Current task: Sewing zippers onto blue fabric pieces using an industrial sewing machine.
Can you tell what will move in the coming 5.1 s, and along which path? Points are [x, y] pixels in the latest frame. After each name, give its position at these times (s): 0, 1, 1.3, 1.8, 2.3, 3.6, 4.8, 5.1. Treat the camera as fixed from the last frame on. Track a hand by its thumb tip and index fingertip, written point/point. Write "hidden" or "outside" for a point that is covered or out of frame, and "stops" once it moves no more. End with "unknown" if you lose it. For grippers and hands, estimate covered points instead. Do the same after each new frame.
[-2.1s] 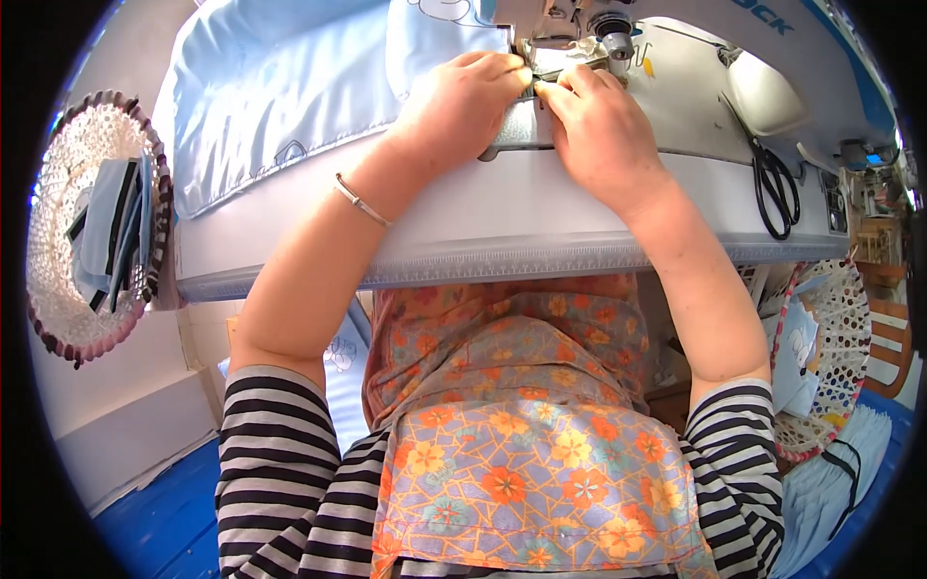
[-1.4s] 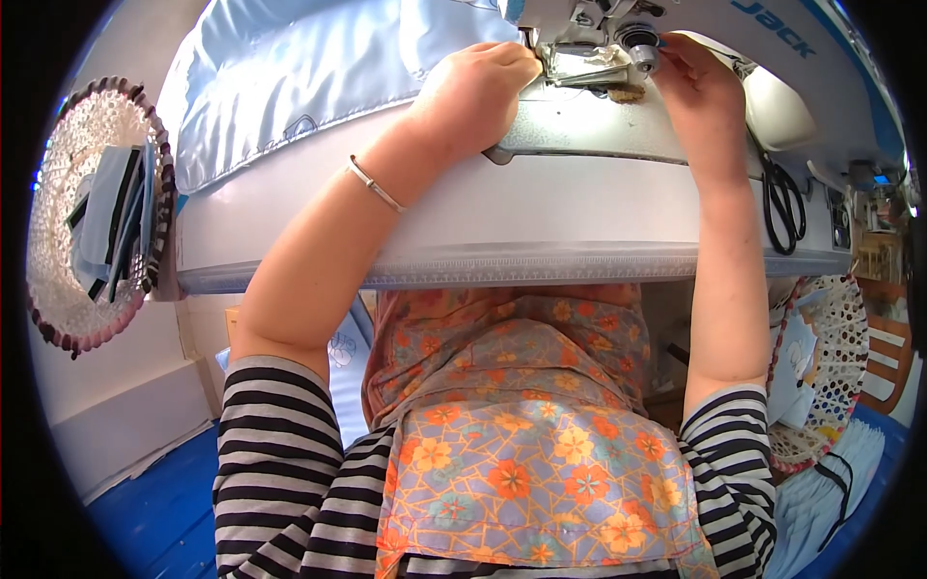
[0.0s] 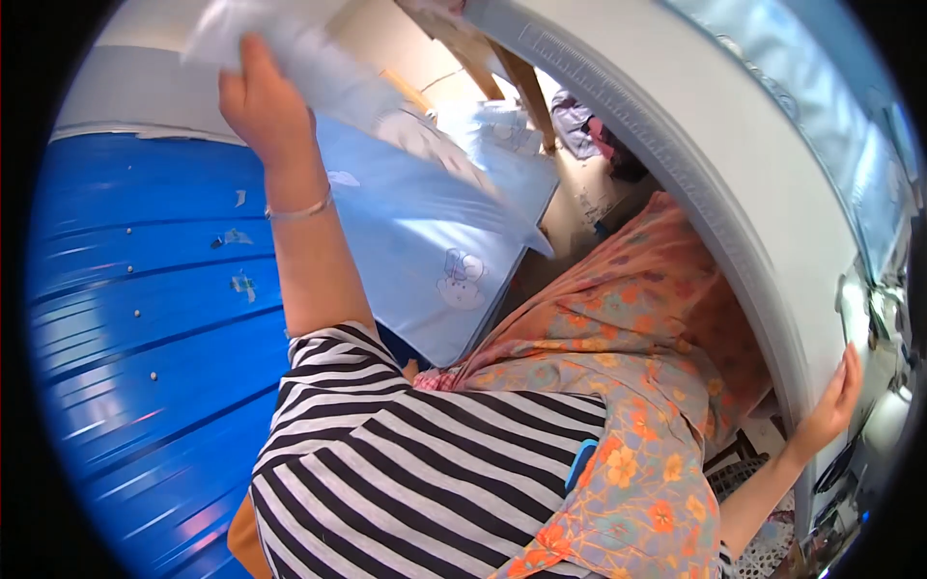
light blue printed fabric panel: [369, 109] outside [669, 175] [688, 177] [683, 160] [725, 140] [766, 167] [767, 153]
light blue printed fabric panel: [435, 166] [787, 456] [739, 404] stops
small blue fabric piece with black strip: outside outside outside outside outside [833, 335] [817, 347] [817, 341]
right hand: [847, 369]/[853, 346] [740, 427]/[771, 389] [650, 422]/[663, 402] [804, 311]/[821, 275] [806, 303]/[824, 266] [819, 342]/[833, 326] [813, 352]/[818, 334] [808, 356]/[812, 338]

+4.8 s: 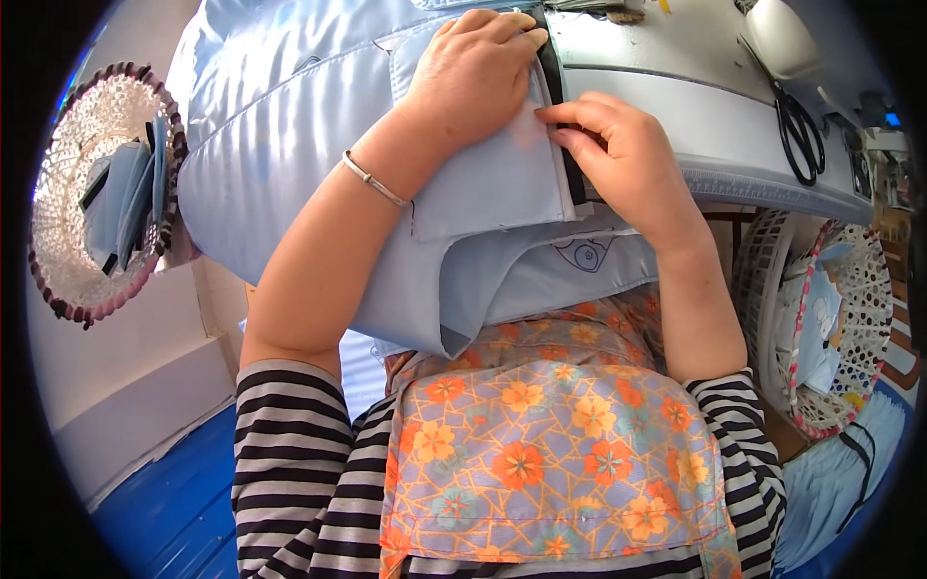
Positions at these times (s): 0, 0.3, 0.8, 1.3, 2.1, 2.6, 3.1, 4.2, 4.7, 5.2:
light blue printed fabric panel: [304, 152] [297, 143] [303, 128] [307, 106] [318, 94] [314, 77] [316, 73] [315, 49] [314, 50] outside
light blue printed fabric panel: [550, 282] [550, 282] [550, 282] [550, 282] [550, 282] [550, 282] [550, 282] [550, 282] [550, 282] [502, 262]
small blue fabric piece with black strip: [490, 152] [478, 146] [475, 120] [482, 97] [494, 80] [491, 59] [479, 13] outside outside outside
left hand: [525, 56]/[547, 36] [524, 73]/[541, 46] [538, 74]/[548, 48] [538, 55]/[551, 30] [529, 53]/[544, 30] [521, 35]/[536, 14] [539, 97]/[553, 66] [506, 16]/[536, 5] [494, 21]/[528, 12] [458, 253]/[477, 221]
right hand: [565, 133]/[549, 116] [565, 143]/[548, 126] [573, 42]/[556, 23] [602, 19]/[599, 7] [590, 84]/[579, 73] [584, 95]/[566, 75] [585, 84]/[572, 67] outside [624, 64]/[621, 57] [649, 205]/[655, 188]

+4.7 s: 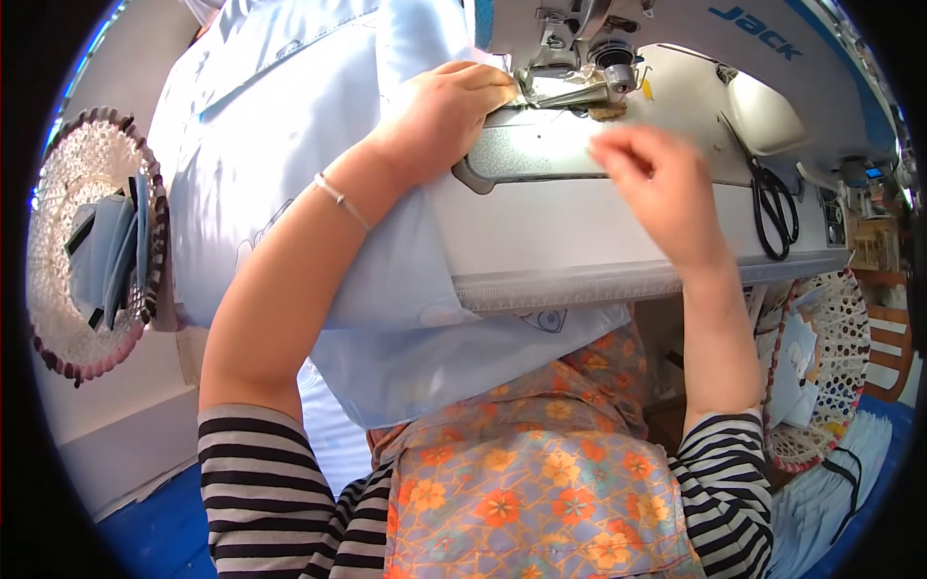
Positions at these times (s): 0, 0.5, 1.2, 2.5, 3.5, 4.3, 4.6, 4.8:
light blue printed fabric panel: [297, 145] [354, 18] stops
light blue printed fabric panel: [456, 359] [483, 342] [389, 270] [324, 208] [266, 229] stops
small blue fabric piece with black strip: [432, 51] [456, 51] stops
small blue fabric piece with black strip: hidden hidden hidden [792, 335] [430, 151] [449, 241] [434, 243] [441, 241]
left hand: [478, 106]/[512, 96] [444, 353]/[462, 327] [374, 157]/[374, 104] [412, 189]/[405, 142] [380, 163]/[398, 175] [393, 140]/[394, 105] [423, 146]/[411, 104] [436, 161]/[428, 112]
right hand: [606, 159]/[603, 150] [624, 278]/[630, 261] [579, 266]/[576, 221] [815, 321]/[816, 312] [463, 212]/[454, 177] [508, 238]/[546, 252] [490, 242]/[523, 255] [503, 240]/[531, 250]

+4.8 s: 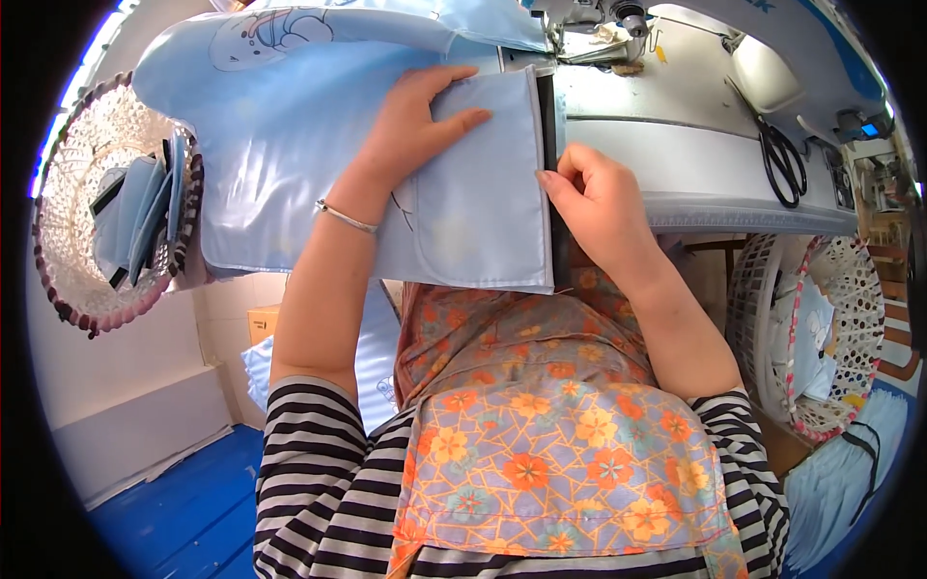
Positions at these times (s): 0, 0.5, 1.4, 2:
light blue printed fabric panel: [319, 152] [326, 151] [350, 139] [363, 124]
small blue fabric piece with black strip: [482, 181] [483, 185] [484, 195] [503, 169]
left hand: [478, 112]/[469, 72] [476, 96]/[490, 77] [539, 145]/[555, 116] [552, 105]/[561, 80]
right hand: [540, 177]/[566, 187] [552, 188]/[549, 180] [556, 195]/[551, 186] [602, 178]/[577, 154]

